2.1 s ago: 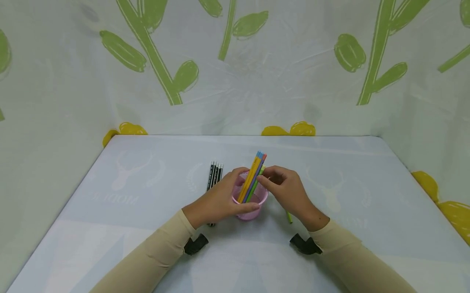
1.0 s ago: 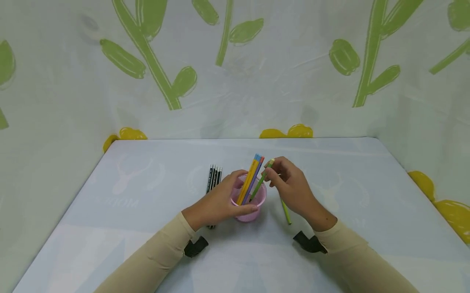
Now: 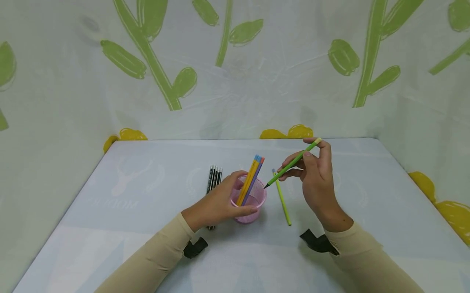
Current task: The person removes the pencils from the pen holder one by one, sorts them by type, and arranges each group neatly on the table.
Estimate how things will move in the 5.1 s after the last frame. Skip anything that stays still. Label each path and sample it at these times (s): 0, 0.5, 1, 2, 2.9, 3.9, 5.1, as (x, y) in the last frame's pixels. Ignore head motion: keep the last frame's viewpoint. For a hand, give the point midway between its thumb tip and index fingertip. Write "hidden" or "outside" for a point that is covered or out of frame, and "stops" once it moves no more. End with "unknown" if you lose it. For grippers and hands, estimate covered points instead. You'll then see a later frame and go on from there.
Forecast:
green pencil with black tip: (292, 164) (291, 159) (287, 167) (283, 179) (282, 191) (282, 196) (282, 196)
right hand: (303, 145) (298, 139) (289, 147) (281, 166) (278, 181) (273, 176) (256, 176)

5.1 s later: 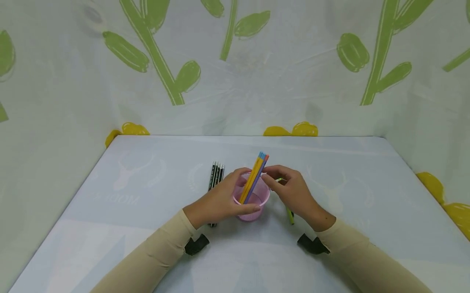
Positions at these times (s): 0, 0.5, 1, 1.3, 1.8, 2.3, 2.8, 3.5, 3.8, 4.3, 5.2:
purple pencil with pink eraser: (257, 178) (258, 179) (261, 180) (265, 179) (295, 162) (308, 159) (297, 170) (294, 183) (294, 190) (293, 194) (292, 196)
right hand: (260, 174) (258, 176) (262, 177) (269, 173) (302, 153) (311, 143) (294, 153) (291, 172) (288, 178) (285, 183) (283, 180)

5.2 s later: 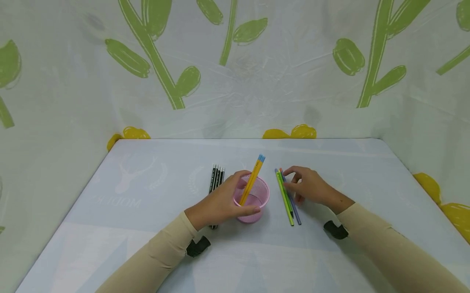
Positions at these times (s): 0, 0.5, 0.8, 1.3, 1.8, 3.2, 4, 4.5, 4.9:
purple pencil with pink eraser: (291, 197) (294, 208) stops
yellow pencil with blue eraser: (253, 181) (253, 181) (253, 181) (254, 181) (259, 185) (257, 182) (257, 182) (266, 178) (282, 168)
right hand: (282, 181) (268, 182) (261, 180) (256, 175) (255, 177) (260, 182) (261, 178) (271, 169) (287, 158)

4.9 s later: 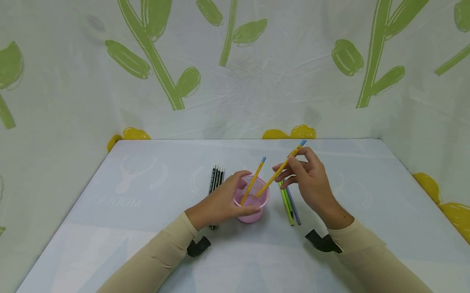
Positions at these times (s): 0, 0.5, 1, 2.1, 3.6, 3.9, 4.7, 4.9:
yellow pencil with blue eraser: (281, 168) (305, 162) (305, 169) (298, 182) (297, 194) stops
right hand: (287, 158) (312, 150) (309, 155) (297, 172) (290, 187) stops

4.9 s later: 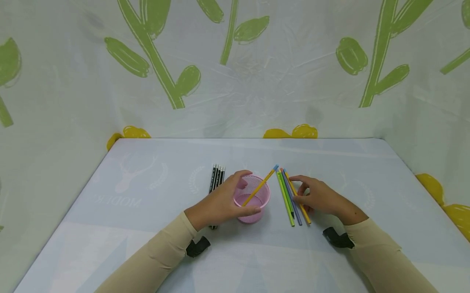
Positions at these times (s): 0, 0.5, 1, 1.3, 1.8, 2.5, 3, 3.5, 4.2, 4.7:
yellow pencil with blue eraser: (261, 186) (261, 186) (261, 186) (261, 186) (261, 186) (261, 185) (261, 184) (263, 182) (280, 171) (291, 166)
right hand: (289, 190) (289, 190) (288, 184) (283, 184) (273, 183) (261, 184) (263, 183) (267, 179) (285, 162) (297, 154)

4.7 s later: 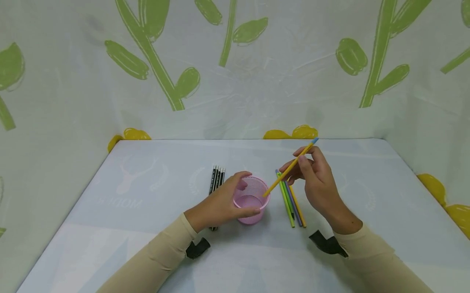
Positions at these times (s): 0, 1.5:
yellow pencil with blue eraser: (290, 168) (301, 194)
right hand: (297, 155) (294, 179)

